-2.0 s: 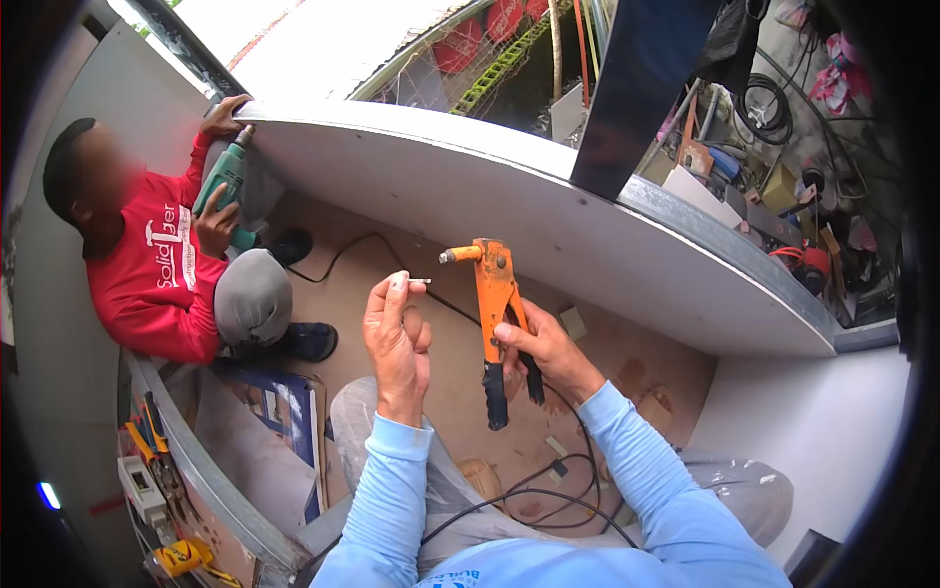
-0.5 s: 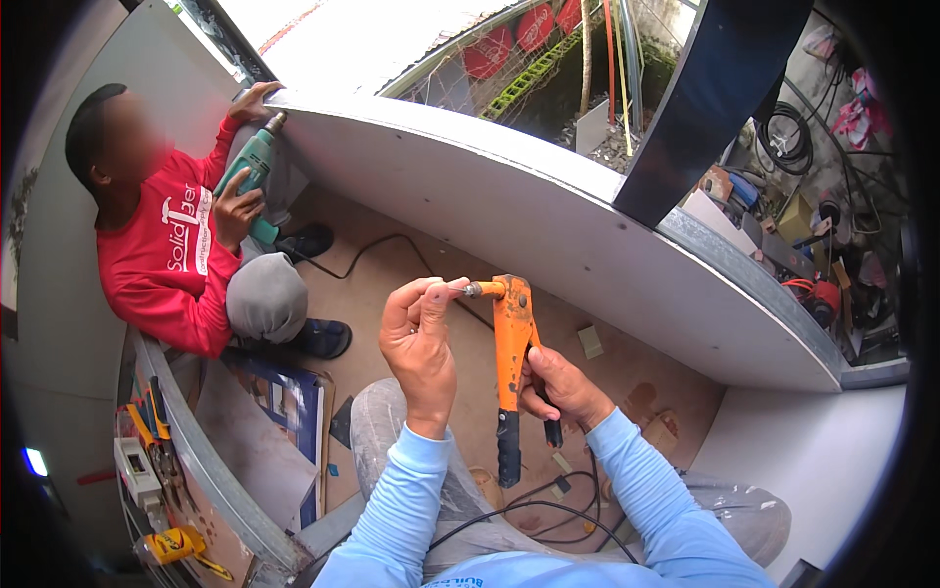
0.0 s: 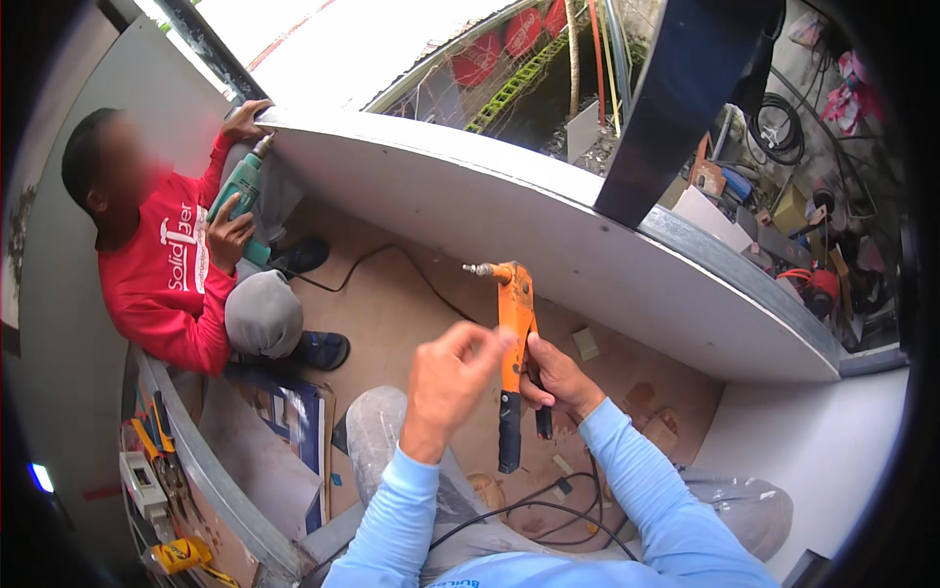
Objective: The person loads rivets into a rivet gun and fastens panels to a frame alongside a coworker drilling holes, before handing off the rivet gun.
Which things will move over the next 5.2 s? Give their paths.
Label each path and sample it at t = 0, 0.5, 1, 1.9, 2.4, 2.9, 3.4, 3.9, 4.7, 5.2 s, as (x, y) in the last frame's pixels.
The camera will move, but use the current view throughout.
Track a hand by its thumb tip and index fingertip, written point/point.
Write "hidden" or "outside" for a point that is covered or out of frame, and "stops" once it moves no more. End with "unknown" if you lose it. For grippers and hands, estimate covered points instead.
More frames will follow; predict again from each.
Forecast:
orange hand rivet gun: (515, 316) (489, 321) (483, 338) (518, 336) (551, 350) (522, 361) (508, 367) (490, 333) (421, 250) (408, 213)
silver blind rivet: (472, 269) (449, 270) (446, 288) (497, 299) (537, 319) (505, 318) (489, 328) (472, 293) (395, 194) (379, 161)
left hand: (499, 331)/(484, 334) (494, 376)/(465, 384) (488, 392)/(458, 397) (511, 309)/(518, 330) (535, 326)/(546, 343) (496, 335)/(511, 345) (486, 343)/(500, 349) (468, 310)/(486, 311) (385, 217)/(413, 227) (364, 185)/(401, 190)
right hand: (535, 328)/(507, 362) (516, 329)/(497, 360) (520, 336)/(489, 368) (524, 365)/(531, 323) (571, 390)/(575, 341) (570, 328)/(575, 330) (570, 292)/(563, 287) (512, 369)/(531, 321) (480, 328)/(478, 262) (475, 294)/(474, 226)

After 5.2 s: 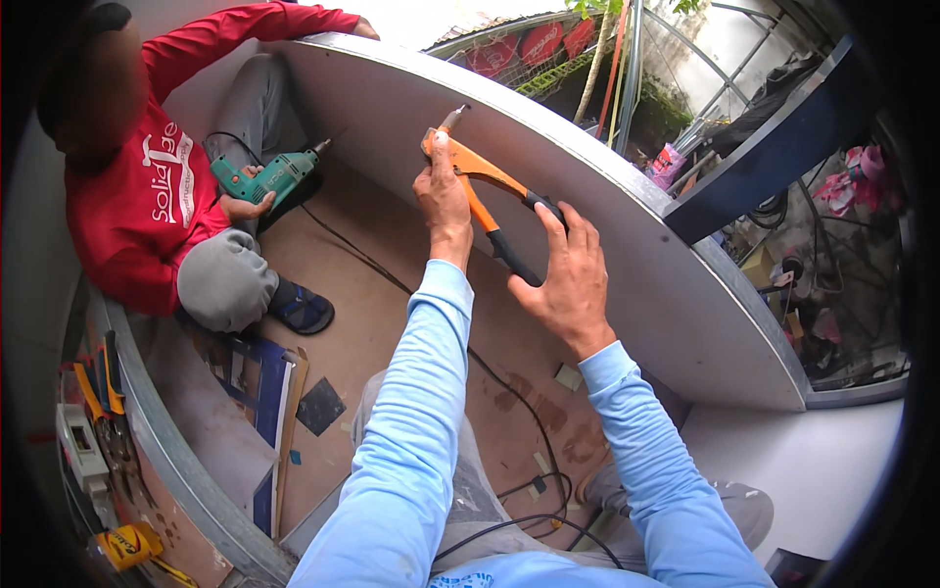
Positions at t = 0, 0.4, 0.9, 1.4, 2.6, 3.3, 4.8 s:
orange hand rivet gun: (474, 173) (479, 176) (472, 175) (478, 169) (465, 157) (474, 161) (455, 225)
left hand: (437, 130)/(464, 150) (446, 136)/(465, 152) (434, 137)/(460, 159) (449, 122)/(459, 134) (471, 157)/(464, 205) (442, 127)/(499, 159) (411, 221)/(437, 226)
right hand: (522, 274)/(546, 205) (525, 276)/(550, 210) (514, 274)/(539, 208) (513, 259)/(566, 193) (541, 180)/(554, 185) (526, 252)/(554, 206) (523, 248)/(527, 234)

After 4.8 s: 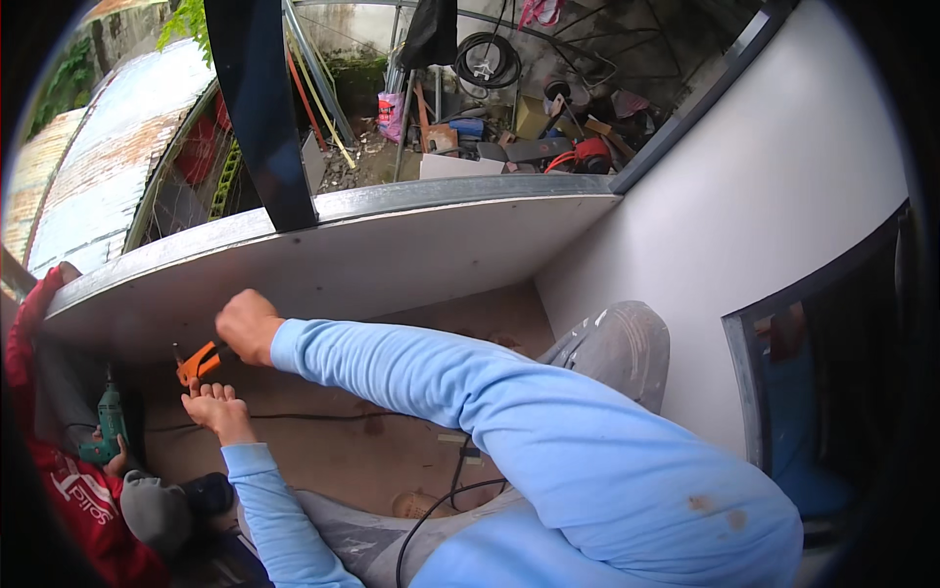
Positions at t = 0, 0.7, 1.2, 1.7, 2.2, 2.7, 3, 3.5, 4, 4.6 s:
orange hand rivet gun: (200, 363) (279, 394) (284, 391) (282, 405) (297, 400) (306, 397) (317, 398) (323, 387) (333, 379) (326, 392)
left hand: (182, 384)/(197, 371) (289, 384)/(300, 400) (298, 402)/(300, 424) (280, 408)/(293, 427) (312, 401)/(310, 422) (324, 407)/(325, 426) (318, 397)/(325, 415) (325, 391)/(329, 412) (340, 384)/(345, 401) (328, 383)/(342, 400)
right hand: (244, 335)/(240, 323) (320, 395)/(341, 415) (321, 385)/(331, 407) (304, 423)/(322, 428) (305, 352)/(304, 346) (313, 315)/(319, 319) (374, 346)/(375, 347) (486, 301)/(493, 298) (504, 298)/(512, 294) (329, 367)/(319, 402)

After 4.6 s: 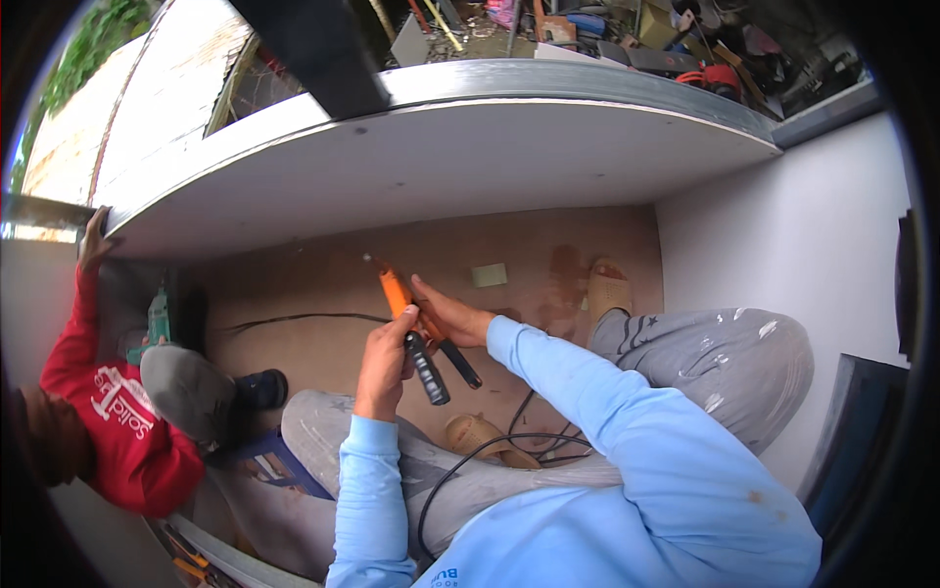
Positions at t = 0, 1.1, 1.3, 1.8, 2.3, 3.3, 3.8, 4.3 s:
orange hand rivet gun: (404, 309) (374, 292) (364, 286) (345, 280) (320, 253) (364, 270) (359, 287) (366, 301)
silver blind rivet: hidden (377, 312) (369, 316) (352, 322) hidden hidden (279, 298) (275, 298)
left hand: (407, 302)/(421, 324) (355, 311)/(350, 297) (348, 309)/(342, 295) (332, 314)/(326, 300) (312, 295)/(333, 294) (300, 290)/(312, 273) (256, 303)/(275, 292) (248, 306)/(266, 298)
right hand: (413, 277)/(397, 313) (364, 322)/(366, 275) (355, 315)/(361, 270) (339, 307)/(350, 268) (314, 277)/(322, 231) (364, 275)/(369, 251) (365, 256)/(361, 277) (373, 259)/(372, 306)

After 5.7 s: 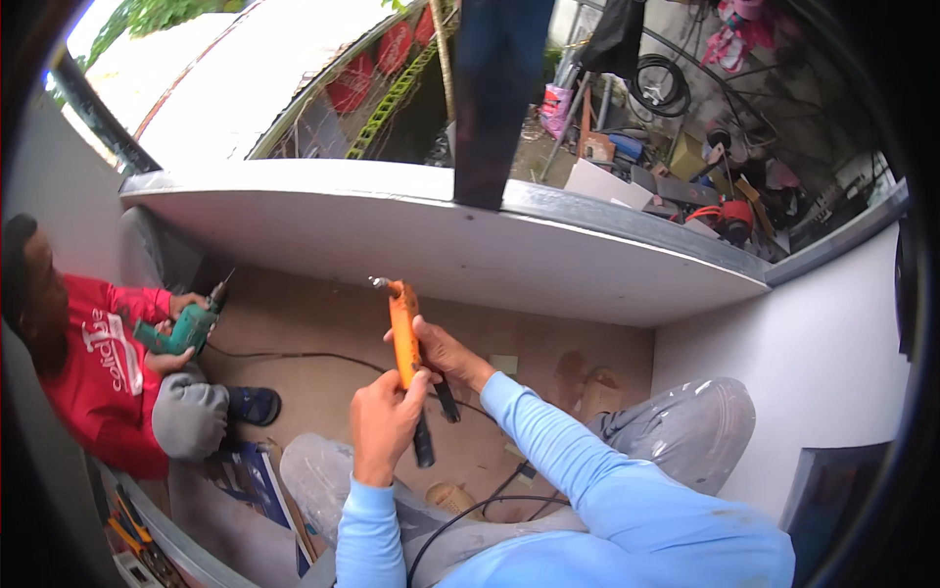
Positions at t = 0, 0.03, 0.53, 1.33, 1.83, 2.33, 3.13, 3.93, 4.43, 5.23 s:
orange hand rivet gun: (405, 338) (408, 336) (429, 322) (334, 336) (328, 316) (263, 315) (183, 237) (183, 223) stops
silver blind rivet: (373, 281) (377, 279) (399, 266) (330, 272) (286, 277) (225, 278) (162, 211) (160, 202) hidden hidden
left hand: (423, 369)/(409, 393) (423, 370)/(410, 394) (410, 346)/(398, 356) (298, 314)/(328, 320) (290, 317)/(319, 288) (226, 326)/(261, 287) (153, 250)/(174, 225) (159, 228)/(178, 211) (154, 225)/(167, 206) (151, 217)/(168, 202)
right hand: (420, 311)/(389, 340) (425, 309)/(396, 336) (436, 310)/(417, 312) (368, 393)/(354, 310) (402, 366)/(366, 284) (352, 350)/(299, 280) (220, 268)/(199, 213) (205, 256)/(189, 204) (205, 250)/(210, 195) (215, 223)/(211, 194)

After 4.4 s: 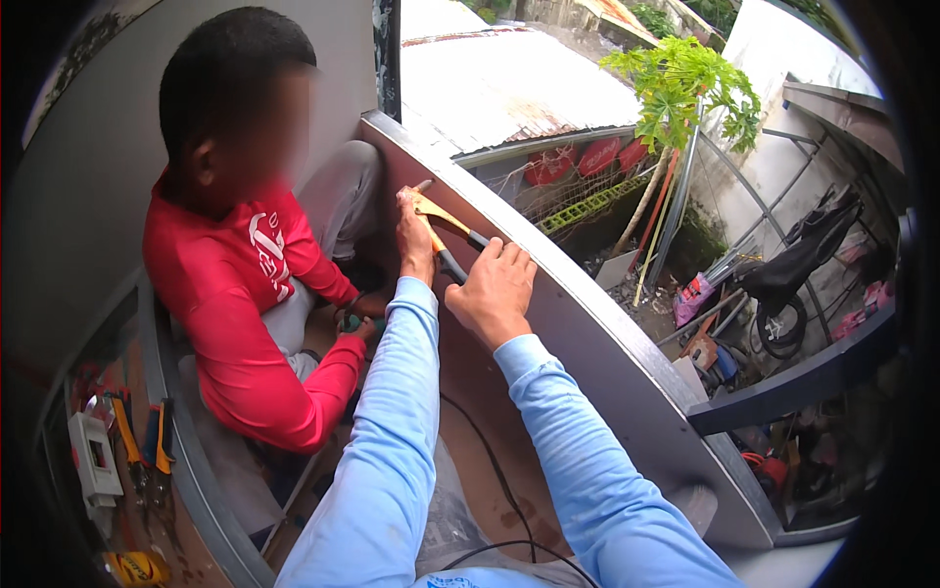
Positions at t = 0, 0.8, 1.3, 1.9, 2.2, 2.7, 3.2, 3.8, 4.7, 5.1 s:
orange hand rivet gun: (439, 222) (430, 216) (424, 216) (426, 217) (426, 220) (426, 216) (483, 191) (421, 217) (457, 330) (524, 389)
left hand: (387, 190)/(406, 182) (393, 183)/(413, 181) (390, 191)/(421, 190) (397, 188)/(426, 195) (398, 193)/(422, 194) (428, 213)/(447, 211) (435, 223)/(464, 224) (385, 208)/(435, 199) (434, 290)/(461, 306) (527, 409)/(526, 417)
right hand: (453, 283)/(495, 240) (473, 263)/(488, 235) (454, 248)/(460, 242) (440, 274)/(481, 221) (450, 263)/(487, 222) (467, 250)/(471, 228) (436, 248)/(452, 227) (454, 267)/(478, 236) (485, 379)/(497, 368) (552, 421)/(561, 417)

